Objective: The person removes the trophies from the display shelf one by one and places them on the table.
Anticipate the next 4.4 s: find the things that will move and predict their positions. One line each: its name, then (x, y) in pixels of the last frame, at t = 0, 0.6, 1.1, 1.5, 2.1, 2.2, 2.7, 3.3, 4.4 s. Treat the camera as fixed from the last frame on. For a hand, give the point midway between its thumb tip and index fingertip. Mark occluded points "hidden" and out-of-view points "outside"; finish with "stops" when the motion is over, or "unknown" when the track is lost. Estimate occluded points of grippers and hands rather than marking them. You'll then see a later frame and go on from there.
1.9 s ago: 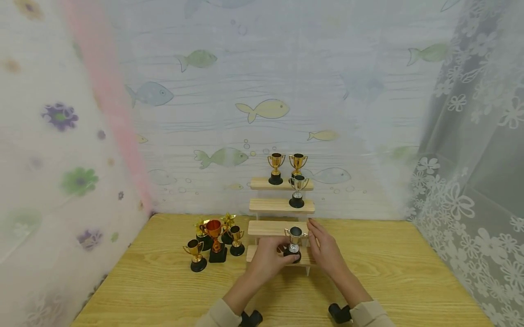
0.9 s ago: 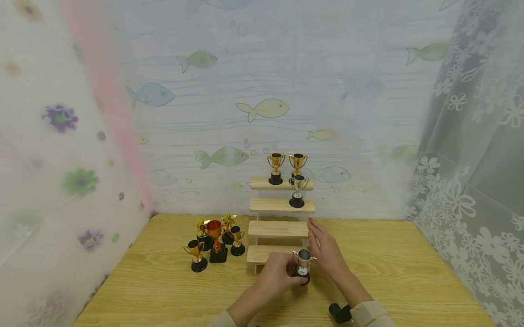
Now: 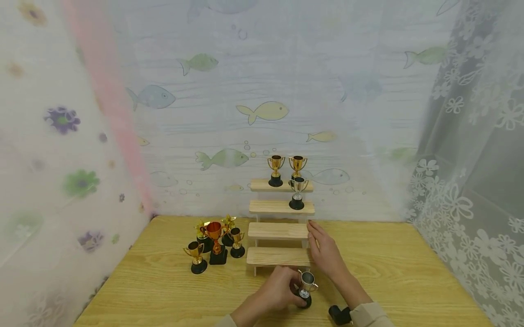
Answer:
left hand: (304, 298) (303, 299) (294, 287) (282, 262) (281, 233) (282, 230) (281, 216) (287, 200) (295, 197)

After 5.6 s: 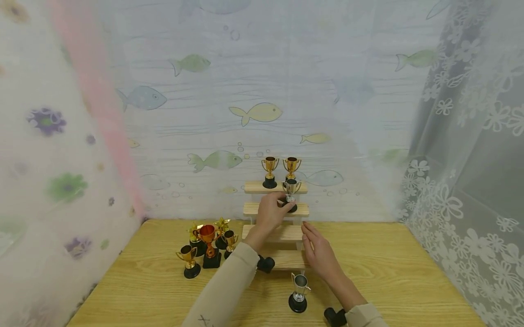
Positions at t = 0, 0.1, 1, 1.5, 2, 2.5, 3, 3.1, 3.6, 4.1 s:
small silver trophy: (291, 195) (290, 197) (286, 202) (285, 204) (284, 208) (281, 213) (278, 222) (278, 224) (277, 229) (276, 234)
left hand: (290, 199) (290, 200) (286, 207) (285, 210) (284, 214) (281, 219) (279, 227) (278, 230) (277, 234) (276, 239)

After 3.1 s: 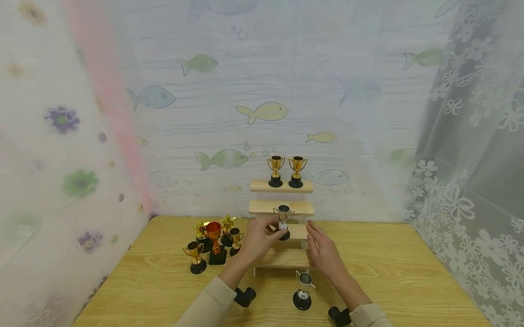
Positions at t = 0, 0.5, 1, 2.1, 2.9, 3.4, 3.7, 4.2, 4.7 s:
small silver trophy: (283, 223) (282, 227) (281, 232) (279, 256) (281, 268) (281, 281) (283, 288) stops
left hand: (284, 228) (282, 232) (281, 237) (278, 261) (280, 274) (280, 287) (280, 294) (280, 295) (274, 287)

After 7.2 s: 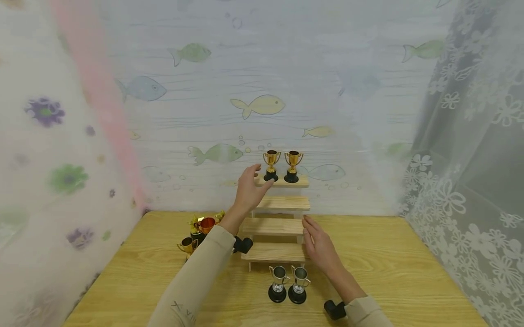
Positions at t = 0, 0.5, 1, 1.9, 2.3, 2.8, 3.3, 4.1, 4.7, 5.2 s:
small gold trophy: (271, 166) (271, 166) (271, 165) (270, 165) (270, 167) (269, 169) (270, 172) (268, 178) (266, 186) (264, 192)
left hand: (265, 172) (268, 170) (270, 171) (270, 172) (270, 174) (270, 176) (270, 179) (268, 185) (266, 192) (265, 198)

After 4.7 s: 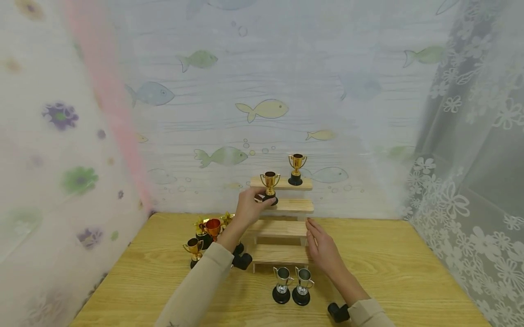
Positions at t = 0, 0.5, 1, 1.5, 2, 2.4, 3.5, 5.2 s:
small gold trophy: (270, 188) (268, 194) (268, 199) (268, 205) (265, 214) (264, 222) (261, 244) (262, 276)
left hand: (270, 193) (269, 199) (268, 206) (268, 212) (267, 220) (264, 227) (261, 252) (260, 285)

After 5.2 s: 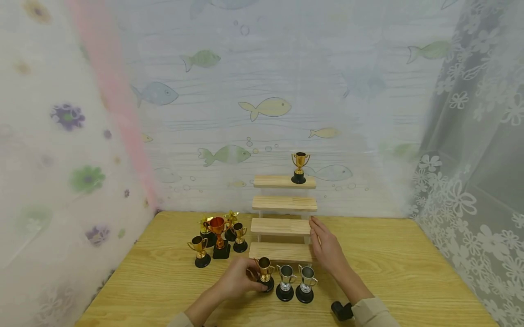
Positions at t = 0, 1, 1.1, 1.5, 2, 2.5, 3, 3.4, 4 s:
left hand: (264, 283) (260, 283) (258, 278) (249, 259) (258, 221) (274, 187) (287, 175) (293, 174) (297, 174)

